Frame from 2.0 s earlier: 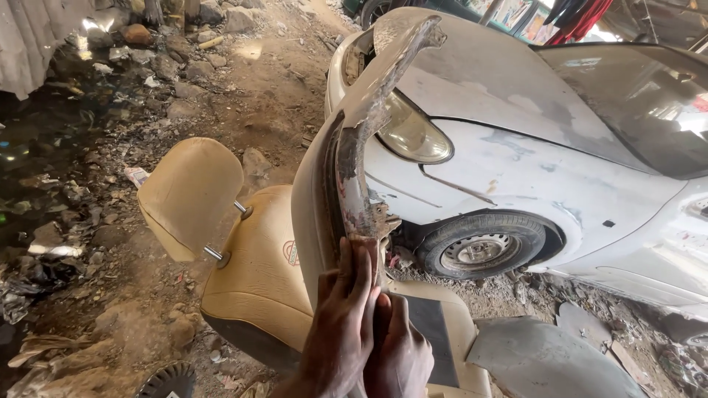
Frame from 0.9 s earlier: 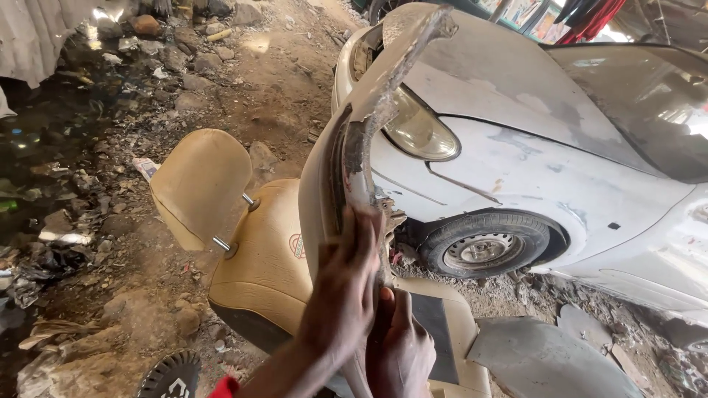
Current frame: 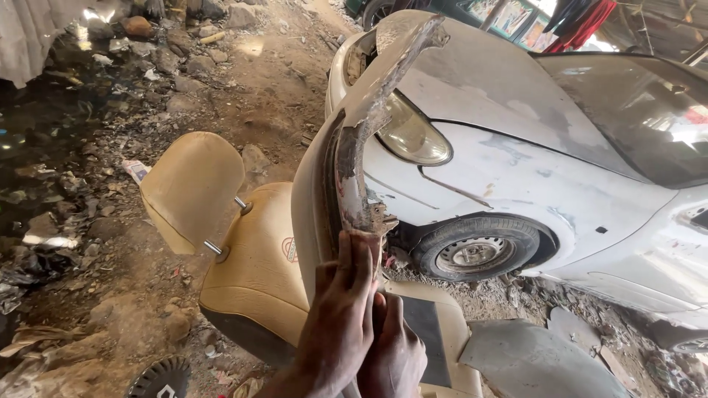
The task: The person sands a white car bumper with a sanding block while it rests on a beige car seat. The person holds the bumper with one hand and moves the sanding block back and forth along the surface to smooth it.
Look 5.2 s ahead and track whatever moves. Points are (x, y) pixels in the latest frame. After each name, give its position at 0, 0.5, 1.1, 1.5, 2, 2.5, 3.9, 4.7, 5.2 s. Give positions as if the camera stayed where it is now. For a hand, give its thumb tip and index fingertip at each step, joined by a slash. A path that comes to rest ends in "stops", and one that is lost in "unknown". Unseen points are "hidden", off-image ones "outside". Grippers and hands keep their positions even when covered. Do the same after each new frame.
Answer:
small reddish-brown sanding block: (362, 248) (362, 233) (351, 217) (349, 211) (351, 234) (359, 254) (352, 236) (354, 243) (351, 220)
left hand: (360, 290)/(366, 233) (369, 292)/(362, 215) (365, 261)/(356, 215) (361, 252)/(352, 209) (360, 283)/(361, 236) (368, 286)/(363, 241) (360, 254)/(356, 210) (363, 265)/(364, 221) (351, 245)/(342, 199)

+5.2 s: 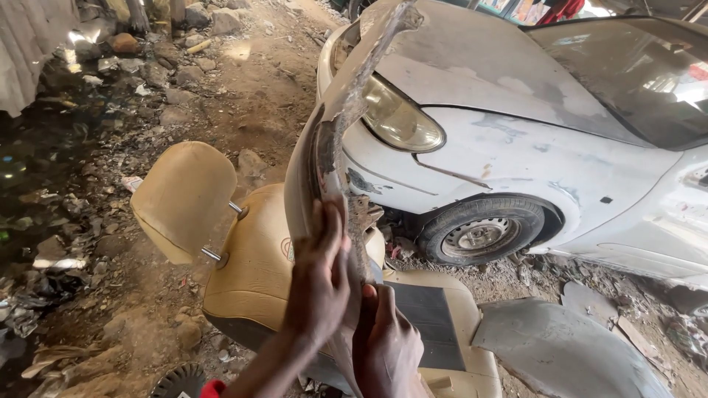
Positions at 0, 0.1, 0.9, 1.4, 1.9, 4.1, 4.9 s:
small reddish-brown sanding block: (333, 216) (321, 202) (325, 204) (314, 202) (301, 222) (286, 236) (334, 223)
left hand: (336, 240)/(321, 196) (336, 235)/(322, 196) (340, 233)/(328, 194) (323, 227)/(302, 187) (288, 225)/(303, 211) (291, 235)/(297, 217) (341, 251)/(331, 217)

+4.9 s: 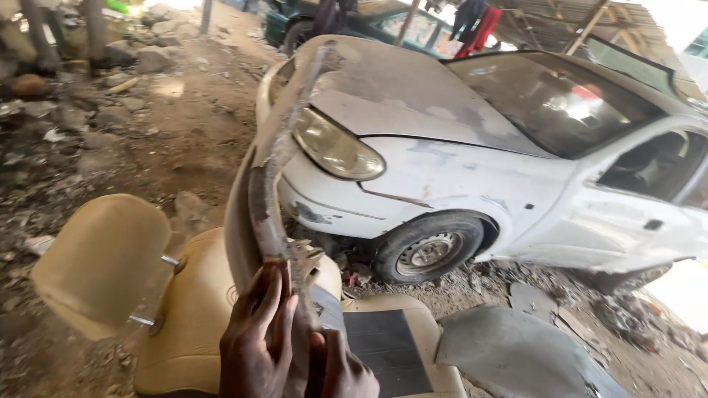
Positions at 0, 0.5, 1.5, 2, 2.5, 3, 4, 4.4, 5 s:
worn white car bumper: (257, 234) (255, 238) (252, 238) (257, 239) (257, 240) (261, 239) (256, 243) (242, 244) (257, 232)
small reddish-brown sanding block: (278, 277) (276, 285) (277, 291) (285, 293) (273, 280) (282, 283) (287, 301) (277, 306) (274, 267)
left hand: (288, 307)/(275, 272) (287, 299)/(273, 264) (292, 318)/(281, 282) (292, 308)/(282, 273) (284, 301)/(272, 268) (299, 319)/(289, 284) (298, 317)/(288, 285) (303, 321)/(298, 286) (293, 301)/(282, 264)
right hand: (311, 338)/(315, 345) (308, 337)/(310, 346) (307, 340)/(308, 350) (305, 340)/(309, 346) (307, 341)/(307, 347) (307, 345)/(308, 352) (306, 339)/(312, 356) (304, 352)/(313, 345) (311, 342)/(317, 343)

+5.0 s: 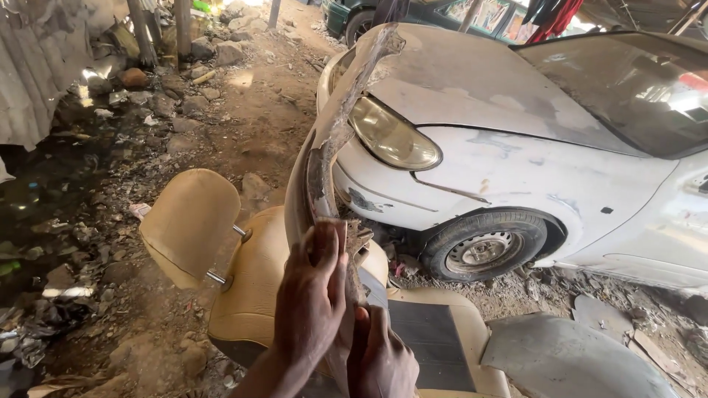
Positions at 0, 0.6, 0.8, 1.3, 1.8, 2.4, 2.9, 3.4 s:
worn white car bumper: (316, 208) (315, 222) (314, 216) (316, 219) (317, 223) (318, 218) (317, 212) (315, 224)
small reddish-brown sanding block: (332, 238) (338, 279) (323, 239) (329, 258) (342, 275) (323, 244) (325, 235) (336, 264)
left hand: (346, 270)/(339, 235) (352, 289)/(344, 252) (340, 262)/(328, 231) (345, 287)/(337, 254) (353, 292)/(344, 258) (333, 263)/(328, 235) (339, 267)/(330, 233) (350, 281)/(344, 244)

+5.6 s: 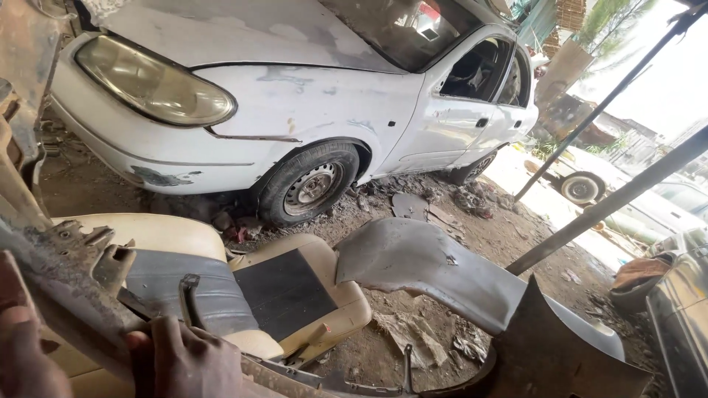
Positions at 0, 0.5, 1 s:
worn white car bumper: (39, 265) (49, 246) (59, 226)
small reddish-brown sanding block: (13, 290) (27, 282) outside
left hand: (17, 288)/(31, 263) (34, 296)/(10, 278) outside

